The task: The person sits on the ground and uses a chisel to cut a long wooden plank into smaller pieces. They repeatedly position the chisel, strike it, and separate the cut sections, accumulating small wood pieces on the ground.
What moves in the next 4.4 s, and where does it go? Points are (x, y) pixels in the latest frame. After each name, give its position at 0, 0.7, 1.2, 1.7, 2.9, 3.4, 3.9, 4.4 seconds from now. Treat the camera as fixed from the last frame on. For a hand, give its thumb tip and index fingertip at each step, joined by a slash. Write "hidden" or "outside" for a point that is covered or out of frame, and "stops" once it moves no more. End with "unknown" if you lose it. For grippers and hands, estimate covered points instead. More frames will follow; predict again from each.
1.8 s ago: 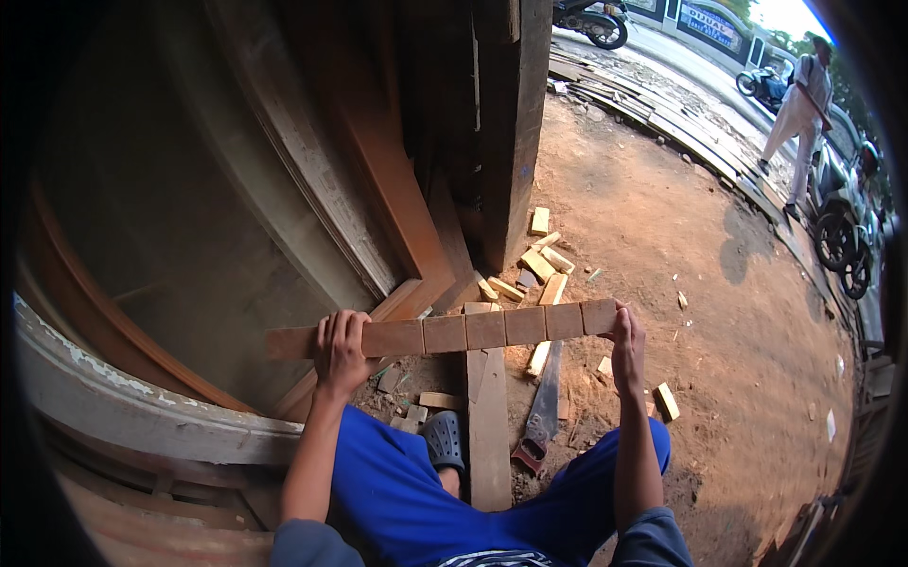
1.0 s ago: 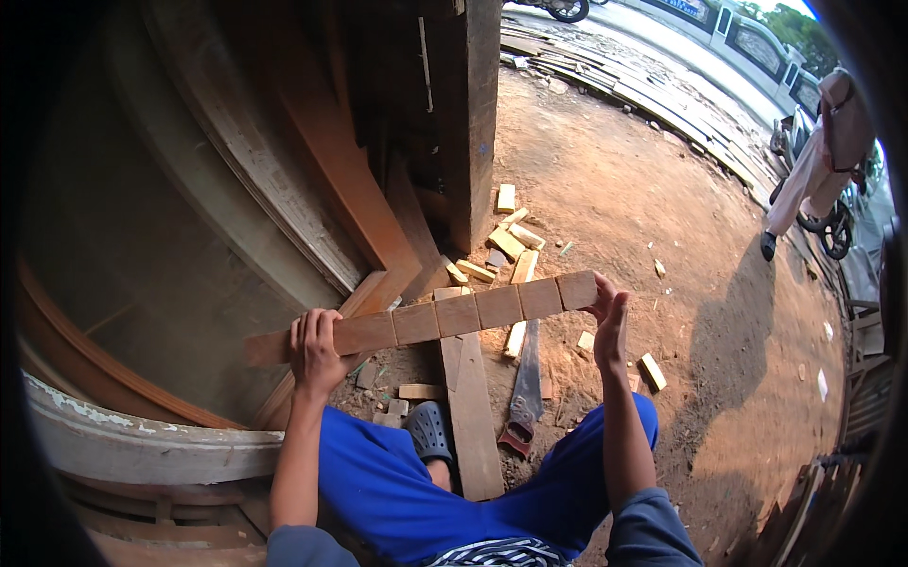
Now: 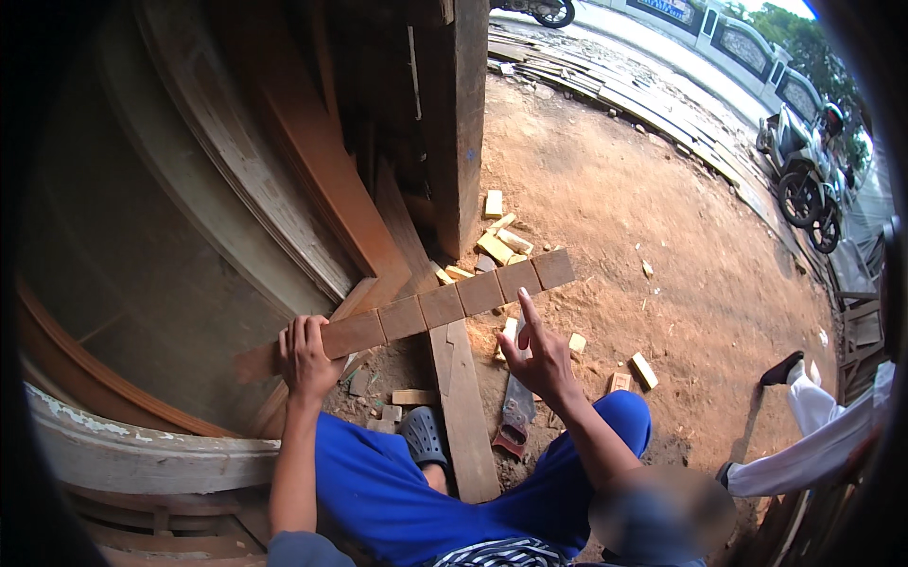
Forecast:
long notched wooden beam: (407, 316) (407, 312) (409, 321) (411, 330) (412, 316) (412, 319) (427, 338) (429, 347)
left hand: (346, 345)/(323, 324) (350, 346)/(325, 323) (351, 350)/(331, 325) (360, 353)/(341, 327) (350, 346)/(329, 321) (351, 347)/(332, 322) (366, 375)/(357, 339) (372, 387)/(365, 352)
right hand: (500, 340)/(522, 289) (458, 373)/(482, 310) (454, 379)/(466, 315) (448, 395)/(450, 334) (547, 310)/(589, 267) (584, 281)/(575, 275) (585, 284)/(578, 282) (582, 287)/(579, 295)

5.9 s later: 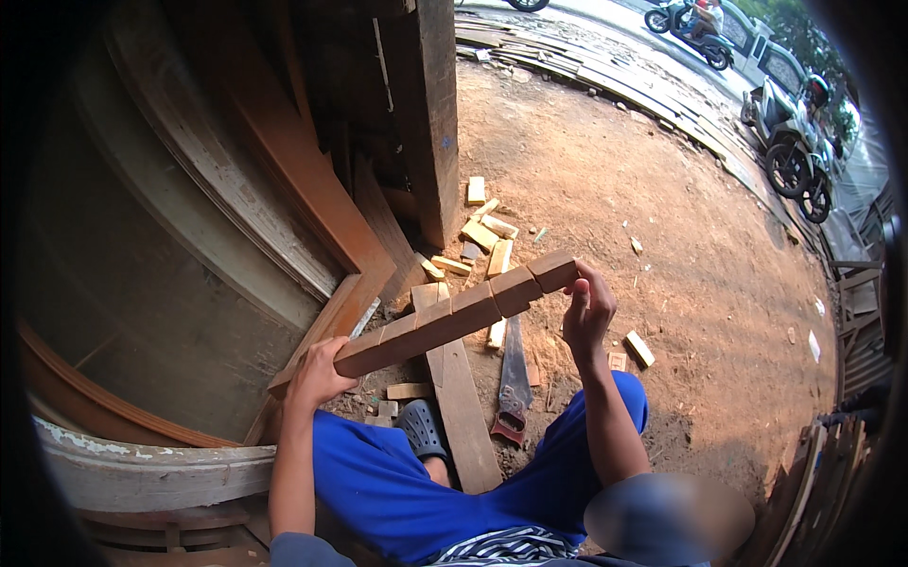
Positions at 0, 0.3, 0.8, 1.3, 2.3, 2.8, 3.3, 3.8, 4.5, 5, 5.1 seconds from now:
long notched wooden beam: (426, 327) (428, 325) (438, 333) (422, 335) (428, 332) (431, 323) (438, 333) (459, 271) (452, 289) (445, 299) (447, 300)
left hand: (357, 378)/(350, 343) (359, 371)/(351, 341) (365, 387)/(361, 363) (382, 371)/(356, 370) (378, 372)/(367, 349) (388, 368)/(372, 352) (403, 369)/(384, 345) (423, 345)/(393, 299) (406, 332)/(385, 296) (405, 322)/(386, 286) (405, 323)/(384, 287)
right hand: (578, 276)/(575, 264) (584, 275)/(579, 263) (570, 267)/(571, 266) (545, 267)/(552, 264) (576, 257)/(563, 261) (601, 251)/(579, 248) (589, 249)/(584, 257) (485, 153)/(489, 125) (433, 197)/(432, 163) (433, 242)/(428, 198) (435, 237)/(436, 197)

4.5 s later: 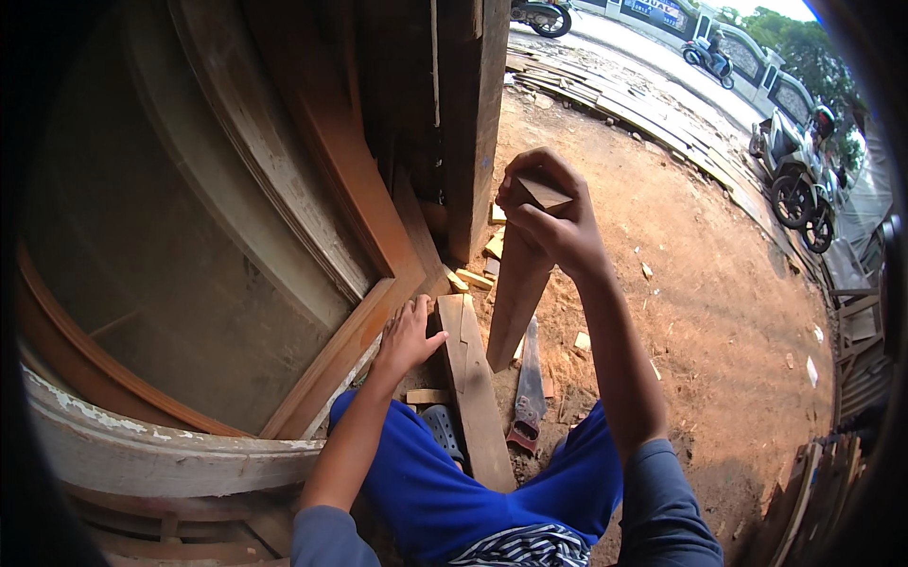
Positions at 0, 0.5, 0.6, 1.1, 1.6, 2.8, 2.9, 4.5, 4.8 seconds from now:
long notched wooden beam: (519, 286) (512, 295) (514, 296) (524, 304) (480, 325) (558, 357) (562, 363) (526, 378) (524, 374)
left hand: (442, 335)/(424, 299) (442, 325)/(426, 290) (442, 326)/(424, 290) (448, 328)/(425, 289) (437, 323)/(400, 268) (427, 329)/(391, 291) (431, 330)/(395, 293) (447, 409)/(440, 380) (447, 402)/(439, 380)
right hand: (511, 207)/(510, 178) (506, 245)/(503, 207) (510, 240)/(509, 207) (556, 197)/(523, 218) (382, 225)/(423, 190) (650, 292)/(668, 304) (653, 303)/(670, 314) (511, 451)/(519, 438) (514, 451)/(519, 437)

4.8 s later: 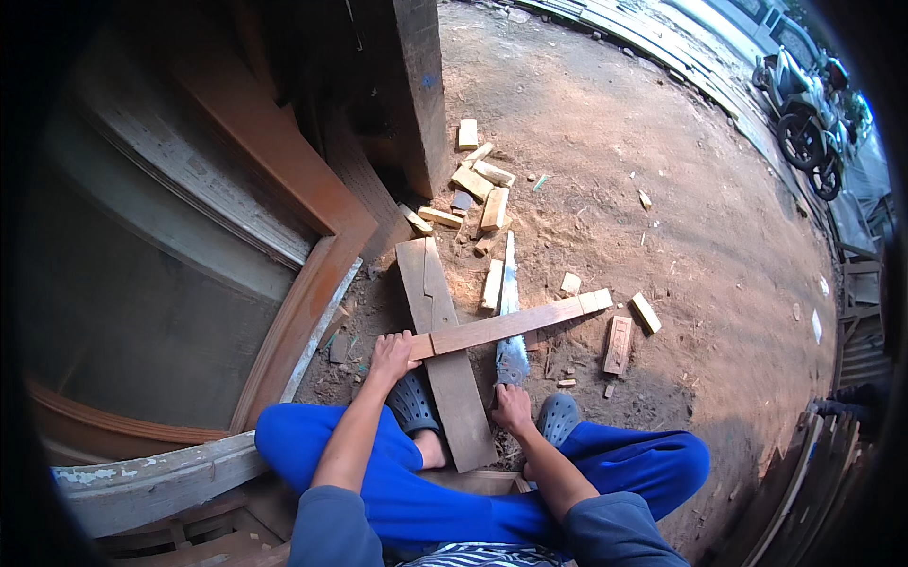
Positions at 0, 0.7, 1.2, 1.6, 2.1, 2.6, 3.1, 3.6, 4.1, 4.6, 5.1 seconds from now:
long notched wooden beam: (504, 326) (511, 284) (509, 279) (502, 301) (508, 308) (510, 295) (512, 293) (529, 274) (513, 279) (523, 277) (522, 276)
hand saw with dark red handle: (511, 349) (503, 385) (621, 442) (573, 396) (494, 375) (572, 331) (594, 311) (654, 315) (479, 359) (443, 339) (460, 334)
left hand: (420, 363)/(409, 339) (430, 297)/(417, 268) (428, 285)/(414, 259) (422, 323)/(408, 297) (462, 338)/(451, 301) (465, 310)/(461, 290) (469, 310)/(462, 282) (481, 303)/(469, 273) (433, 321)/(418, 291) (445, 313)/(434, 298) (443, 310)/(440, 289)
right hand: (500, 409)/(504, 393) (568, 422)/(575, 412) (687, 491)/(696, 484) (639, 461)/(651, 458) (575, 405)/(585, 406) (579, 400)/(590, 405) (565, 399)/(579, 405) (563, 393)/(574, 401) (506, 383)/(516, 388) (490, 389)/(506, 395) (489, 399)/(501, 403)

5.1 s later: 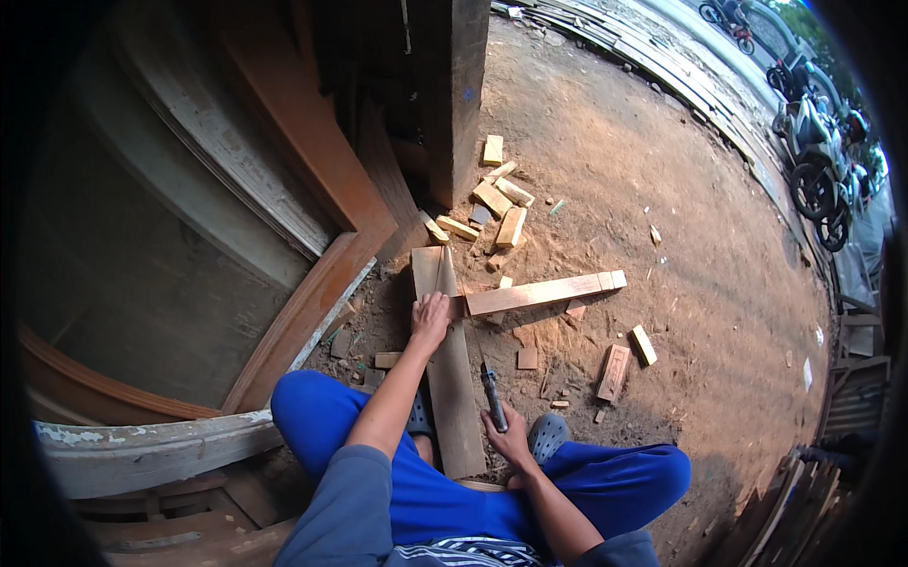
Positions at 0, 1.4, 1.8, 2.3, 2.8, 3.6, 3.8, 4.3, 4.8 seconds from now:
hand saw with dark red handle: (478, 347) (470, 347) (472, 343) (474, 338) (473, 328) (479, 345) (478, 328) (482, 354) (477, 329)
right hand: (484, 411)/(494, 416) (477, 406)/(484, 413) (479, 399)/(482, 404) (478, 401)/(483, 406) (477, 392)/(482, 398) (485, 411)/(490, 419) (481, 395)/(487, 402) (485, 417)/(491, 424) (484, 400)/(488, 404)

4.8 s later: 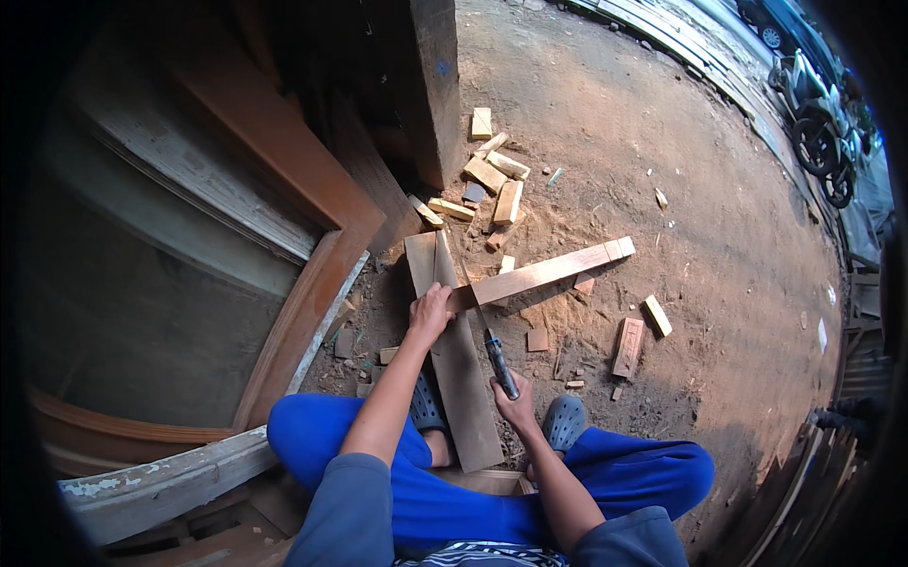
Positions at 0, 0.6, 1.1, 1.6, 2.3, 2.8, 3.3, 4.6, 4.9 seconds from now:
hand saw with dark red handle: (481, 316) (479, 313) (482, 325) (485, 322) (485, 339) (483, 312) (483, 322) (481, 308) (481, 303)

